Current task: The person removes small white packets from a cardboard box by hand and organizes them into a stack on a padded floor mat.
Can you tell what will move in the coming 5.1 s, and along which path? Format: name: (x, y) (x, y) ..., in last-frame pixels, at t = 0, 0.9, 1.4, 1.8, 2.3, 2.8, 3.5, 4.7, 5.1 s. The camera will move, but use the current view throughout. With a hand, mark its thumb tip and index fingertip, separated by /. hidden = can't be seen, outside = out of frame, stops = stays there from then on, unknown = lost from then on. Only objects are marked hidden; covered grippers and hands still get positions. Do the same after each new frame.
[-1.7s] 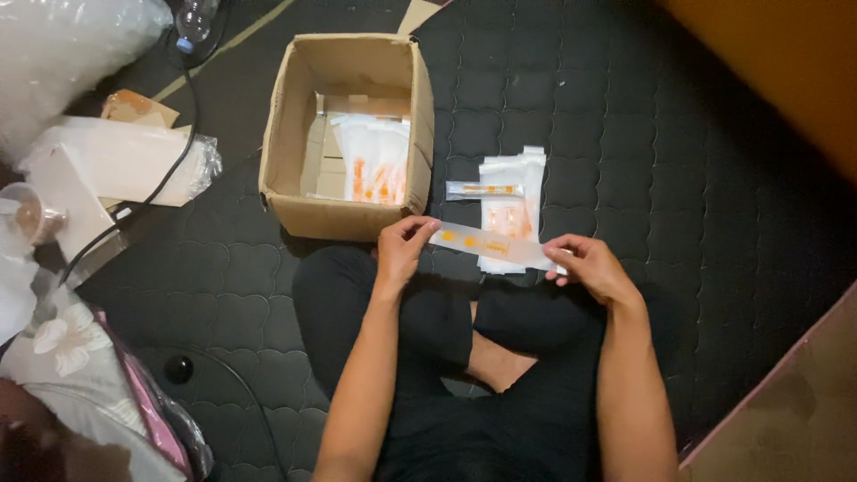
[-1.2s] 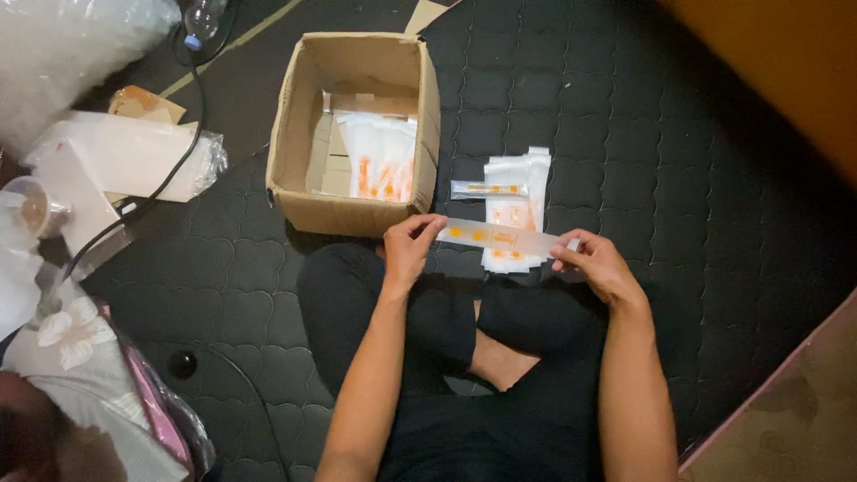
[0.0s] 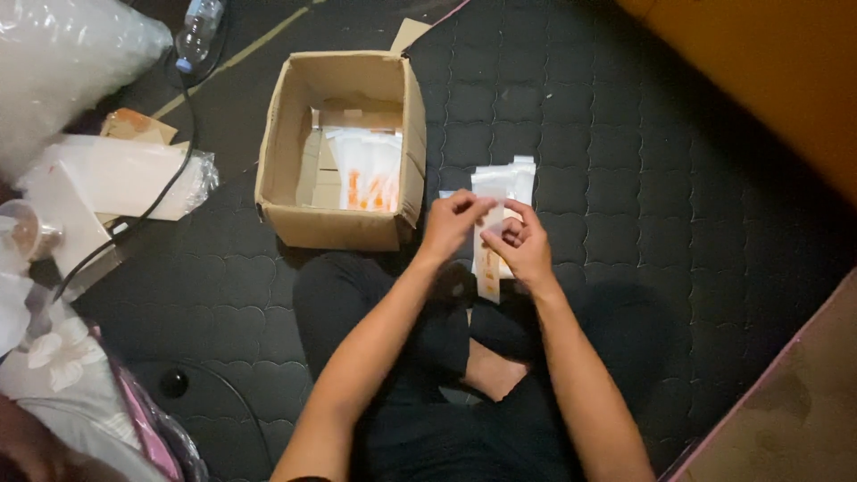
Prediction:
translucent white packet with orange print: (489, 252) (483, 238) (484, 238) (502, 259) (504, 268) (488, 252) (489, 263) (530, 271) (517, 248)
left hand: (494, 199)/(489, 210) (491, 181)/(486, 184) (488, 180)/(484, 183) (500, 233)/(495, 233) (504, 204)/(503, 203) (488, 189)/(485, 190) (501, 202)/(496, 200) (470, 256)/(469, 254) (452, 244)/(451, 241)
right hand: (482, 235)/(504, 200) (481, 296)/(481, 291) (480, 299)/(477, 298) (510, 279)/(510, 290) (512, 217)/(496, 214) (492, 268)/(474, 264) (496, 303)/(478, 299) (483, 266)/(482, 269) (538, 248)/(539, 256)

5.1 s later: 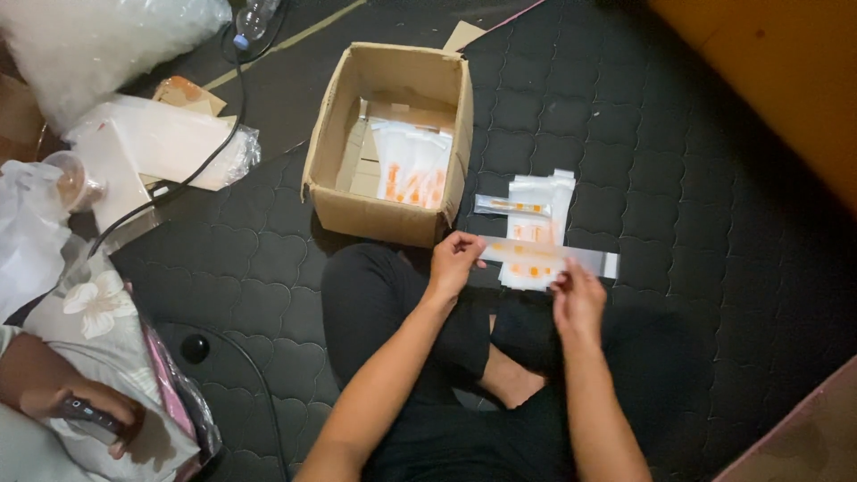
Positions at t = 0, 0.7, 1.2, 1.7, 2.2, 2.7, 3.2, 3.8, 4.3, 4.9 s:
translucent white packet with orange print: (548, 257) (542, 251) (542, 252) (550, 251) (539, 257) (526, 266) (537, 258) (531, 255) (533, 260) (532, 268)
left hand: (483, 245)/(483, 242) (479, 236)/(478, 233) (483, 238)/(480, 235) (492, 241)/(469, 224) (512, 257)/(514, 250) (506, 259)/(503, 259) (484, 246)/(483, 247) (479, 240)/(477, 241) (481, 261)/(481, 257) (541, 244)/(537, 245)
right hand: (568, 259)/(568, 267) (584, 259)/(584, 268) (584, 263)/(584, 272) (594, 276)/(582, 271) (515, 260)/(527, 265) (528, 261)/(530, 266) (597, 260)/(602, 264) (591, 260)/(595, 263) (590, 264)/(597, 267) (539, 249)/(553, 233)

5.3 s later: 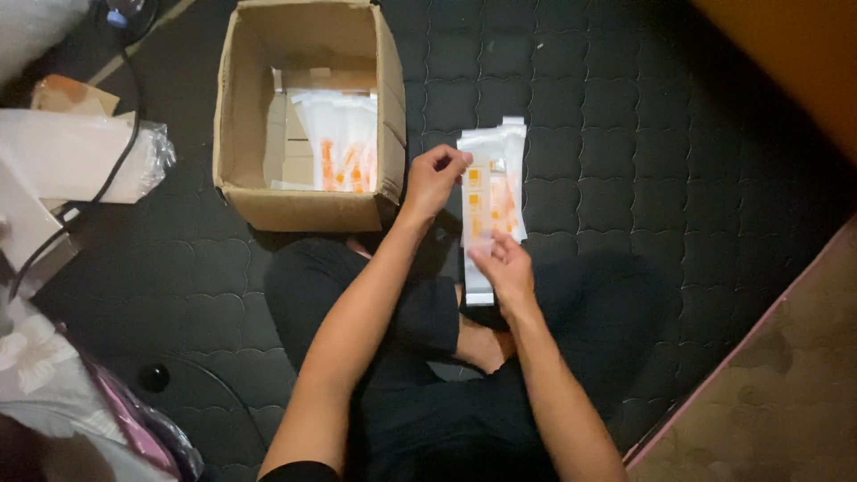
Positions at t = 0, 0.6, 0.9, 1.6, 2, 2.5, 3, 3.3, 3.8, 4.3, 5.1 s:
translucent white packet with orange print: (477, 228) (474, 228) (475, 228) (518, 228) (528, 248) (497, 230) (498, 228) (522, 230) (485, 231) (478, 213) (472, 220)
left hand: (470, 155)/(469, 164) (469, 159)/(470, 162) (471, 159)/(471, 161) (446, 214)/(445, 209) (463, 243)/(466, 245) (425, 233)/(428, 235) (428, 232)/(432, 232) (454, 249)/(455, 248) (483, 214)/(483, 210) (478, 149)/(476, 152) (478, 159)/(476, 157)
right hand: (469, 253)/(483, 231) (468, 276)/(477, 259) (468, 277)/(477, 263) (564, 242)/(565, 246) (471, 237)/(482, 233) (544, 223)/(549, 221) (546, 221)/(550, 216) (571, 209)/(569, 204) (474, 223)/(477, 224) (468, 236)/(473, 251) (468, 277)/(466, 281)

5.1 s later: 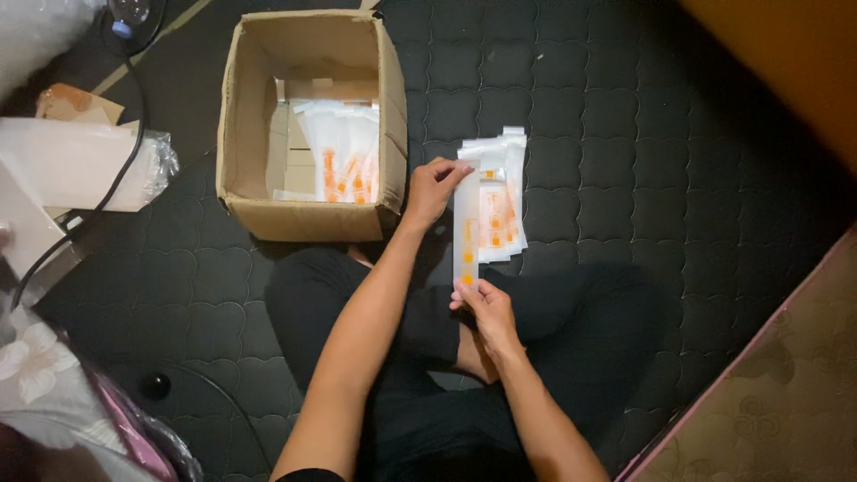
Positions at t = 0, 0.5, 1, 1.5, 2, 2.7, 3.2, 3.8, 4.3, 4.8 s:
translucent white packet with orange print: (466, 229) (478, 222) (511, 199) (498, 204) (502, 207) (489, 204) (489, 204) hidden hidden hidden
translucent white packet with orange print: hidden hidden hidden hidden hidden hidden (357, 159) (441, 165) (479, 243) (484, 239)
narrow clear wrapped packet with orange marks: (489, 174) (489, 174) (472, 184) (465, 159) (467, 175) (455, 179) stops
left hand: (471, 168)/(469, 166) (475, 162)/(471, 166) (459, 196)/(457, 178) (440, 179)/(438, 173) (456, 177)/(455, 169) (364, 139)/(335, 128) (358, 124)/(352, 116) (390, 183)/(385, 182) (445, 243)/(447, 241) (431, 237)/(431, 245)
right hand: (462, 286)/(460, 290) (479, 243)/(484, 230) (506, 221)/(518, 209) (492, 223)/(506, 208) (501, 222)/(516, 214) (507, 212)/(517, 212) (513, 213)/(518, 211) (455, 256)/(450, 249) (468, 240)/(471, 241) (536, 236)/(539, 244)

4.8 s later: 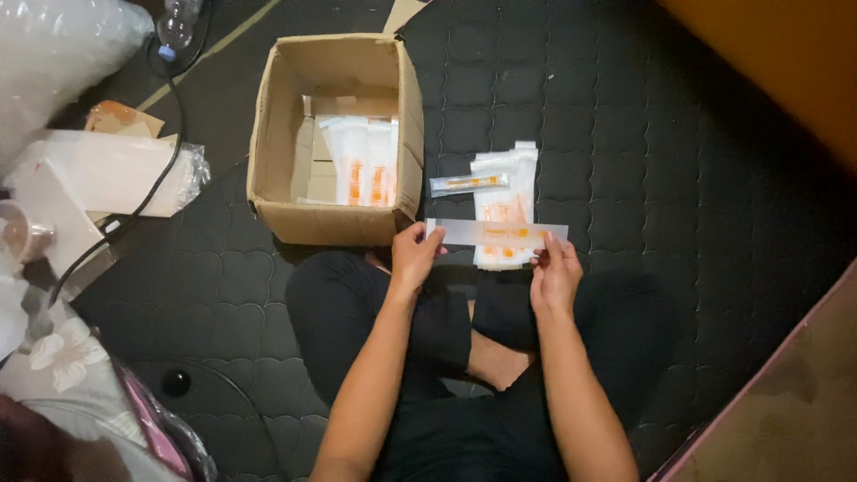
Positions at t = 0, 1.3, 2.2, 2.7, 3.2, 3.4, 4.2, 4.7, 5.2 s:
translucent white packet with orange print: (497, 234) (489, 265) (473, 249) (471, 249) (473, 249) (485, 239) (529, 255) (506, 236) (506, 234)
left hand: (445, 231)/(446, 239) (497, 234)/(494, 229) (475, 181)/(474, 183) (475, 183)/(472, 184) (475, 184)/(472, 185) (467, 183)/(464, 183) (472, 251)/(470, 251) (441, 238)/(444, 239) (442, 237)/(443, 236)
right hand: (549, 233)/(551, 242) (489, 241)/(495, 241) (464, 294)/(465, 295) (464, 295)/(464, 296) (465, 296)/(466, 296) (493, 286)/(493, 285) (487, 243)/(494, 245) (557, 235)/(560, 237) (558, 232)/(559, 236)

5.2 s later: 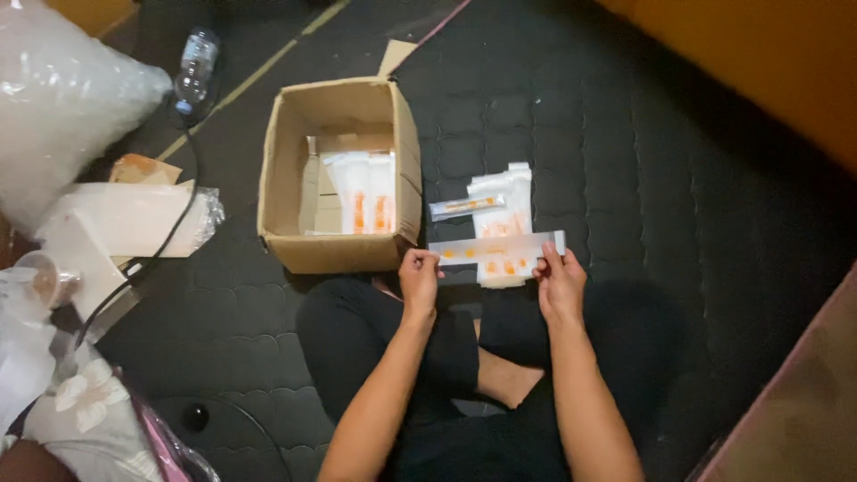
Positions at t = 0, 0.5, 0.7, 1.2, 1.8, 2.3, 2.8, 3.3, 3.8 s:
translucent white packet with orange print: (495, 249) (501, 250) (528, 263) (480, 282) (479, 250) (481, 250) (473, 252) (496, 257) (482, 243)
left hand: (434, 256)/(435, 255) (439, 260)/(440, 259) (473, 301)/(470, 303) (482, 268)/(478, 272) (474, 187)/(467, 194) (478, 189)/(471, 195) (469, 190)/(465, 197) (495, 250)/(492, 245) (481, 209)/(484, 208)
right hand: (546, 244)/(548, 248) (549, 242)/(552, 245) (564, 243)/(566, 240) (476, 275)/(477, 274) (472, 293)/(474, 296) (474, 292)/(477, 295) (475, 296)/(477, 314) (484, 271)/(489, 282) (490, 226)/(477, 222)

